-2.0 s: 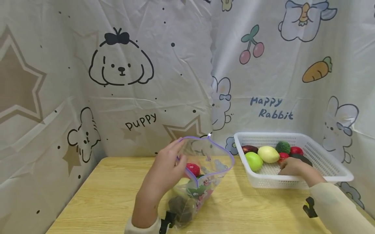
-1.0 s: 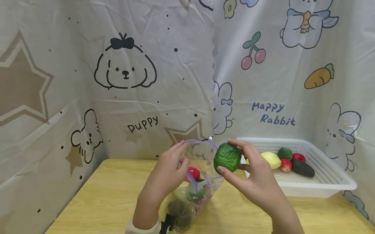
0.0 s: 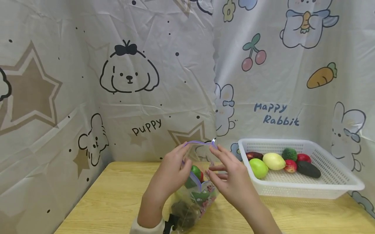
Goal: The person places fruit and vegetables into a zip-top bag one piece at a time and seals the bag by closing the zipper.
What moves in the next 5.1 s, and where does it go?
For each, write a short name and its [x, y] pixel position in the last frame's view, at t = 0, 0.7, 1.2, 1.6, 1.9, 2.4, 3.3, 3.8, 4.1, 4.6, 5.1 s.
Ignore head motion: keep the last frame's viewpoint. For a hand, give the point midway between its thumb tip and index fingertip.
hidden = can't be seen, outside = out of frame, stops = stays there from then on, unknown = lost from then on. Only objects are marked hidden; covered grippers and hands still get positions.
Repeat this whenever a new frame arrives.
clear zip-top bag with purple zipper: [195, 185] [197, 184] [196, 185] [201, 183] [205, 180] [212, 186] [207, 180] [204, 182] stops
bumpy dark green fruit: [193, 175] [193, 175] [198, 174] [200, 176] [200, 174] [205, 177] [202, 171] [196, 171] stops
white plastic basket: [299, 169] [299, 169] [299, 169] [299, 169] [299, 169] [299, 169] [299, 169] [299, 169] [299, 169] [297, 169] [300, 177]
left hand: [186, 150] [183, 149] [190, 153] [185, 150] [185, 149] [199, 158] [189, 149] [183, 148] stops
right hand: [203, 159] [216, 170] [206, 167] [210, 159] [213, 155] [214, 158] [217, 150] [238, 141] [257, 159] [266, 187] [264, 191]

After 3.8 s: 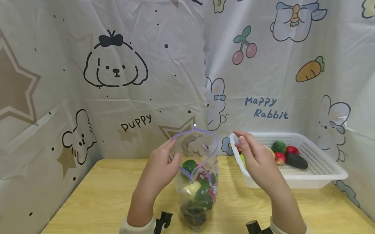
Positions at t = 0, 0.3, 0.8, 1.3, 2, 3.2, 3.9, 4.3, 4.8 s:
clear zip-top bag with purple zipper: [196, 178] [195, 178] [194, 178] [195, 178] [194, 177] [194, 177] [197, 178] [199, 179] [202, 183]
white plastic basket: [287, 161] [287, 161] [286, 162] [289, 170] stops
light green apple: [244, 161] [244, 161] [244, 161] [244, 161] [244, 161] [250, 180] [247, 162] [249, 148] [222, 138]
left hand: [173, 144] [171, 144] [171, 145] [171, 145] [170, 145] [173, 145] [177, 146] [180, 146] [184, 146]
right hand: [229, 136] [248, 154] [256, 181] [255, 185] [240, 164] [242, 180] [242, 164] [240, 149] [214, 138]

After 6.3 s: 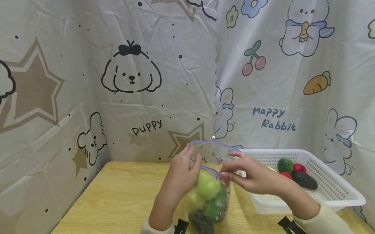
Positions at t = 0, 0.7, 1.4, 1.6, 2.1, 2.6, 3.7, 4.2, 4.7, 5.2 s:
clear zip-top bag with purple zipper: [210, 186] [210, 185] [202, 182] stops
light green apple: [209, 185] [209, 186] [201, 179] stops
dark red apple: [250, 169] [250, 169] [250, 169] [250, 169] [250, 169] [250, 170] [260, 187] [257, 181] [251, 154] [240, 136]
left hand: [193, 148] [189, 145] [184, 143] [184, 143] [185, 144] [184, 144] [186, 144] [186, 144] stops
right hand: [217, 178] [220, 168] [223, 156] [228, 148] [237, 152] [236, 169] [242, 181] [245, 180] [241, 155] [230, 137]

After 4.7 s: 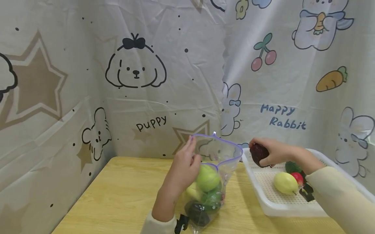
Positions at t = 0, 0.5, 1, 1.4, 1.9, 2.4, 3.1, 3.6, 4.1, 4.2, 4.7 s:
dark red apple: [260, 154] [249, 136] [221, 145] [210, 155] [199, 182] stops
pale yellow pear: [286, 183] [286, 183] [286, 183] [286, 183] [286, 183] [286, 183] [287, 183] [284, 183] [280, 187] [280, 187] [279, 172]
right hand: [248, 155] [237, 136] [210, 139] [208, 143] [213, 147] [236, 145] [271, 171] [269, 180] [266, 184] [266, 184] [264, 168]

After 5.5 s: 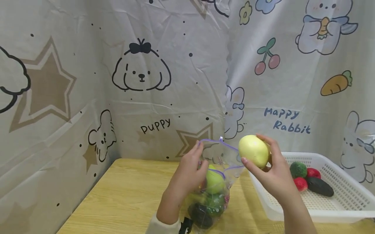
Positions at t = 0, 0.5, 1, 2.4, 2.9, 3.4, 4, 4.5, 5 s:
clear zip-top bag with purple zipper: [212, 185] [213, 186] [213, 186] [218, 190] [219, 179] [223, 184] [225, 184] [221, 182] [217, 182]
light green apple: [214, 181] [214, 181] [214, 181] [225, 181] [229, 177] [233, 181] [234, 183] [231, 182] [228, 181]
dark red apple: [202, 186] [202, 186] hidden [207, 193] [208, 187] [212, 190] [213, 190] [209, 190] [206, 191]
pale yellow pear: [254, 152] [242, 152] [239, 152] [217, 171] [213, 164] [216, 167] [219, 168] [213, 166] [208, 166]
left hand: [200, 149] [204, 150] [204, 150] [213, 157] [202, 148] [211, 159] [208, 171] [205, 165] [196, 154]
right hand: [243, 146] [229, 148] [226, 148] [228, 164] [233, 153] [232, 170] [237, 175] [237, 168] [231, 170]

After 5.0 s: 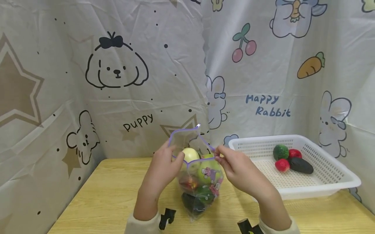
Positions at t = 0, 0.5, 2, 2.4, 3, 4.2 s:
small red apple: [282, 165] [282, 165] [282, 165] [269, 165] [257, 166] [207, 126]
right hand: [210, 159] [215, 151] unknown

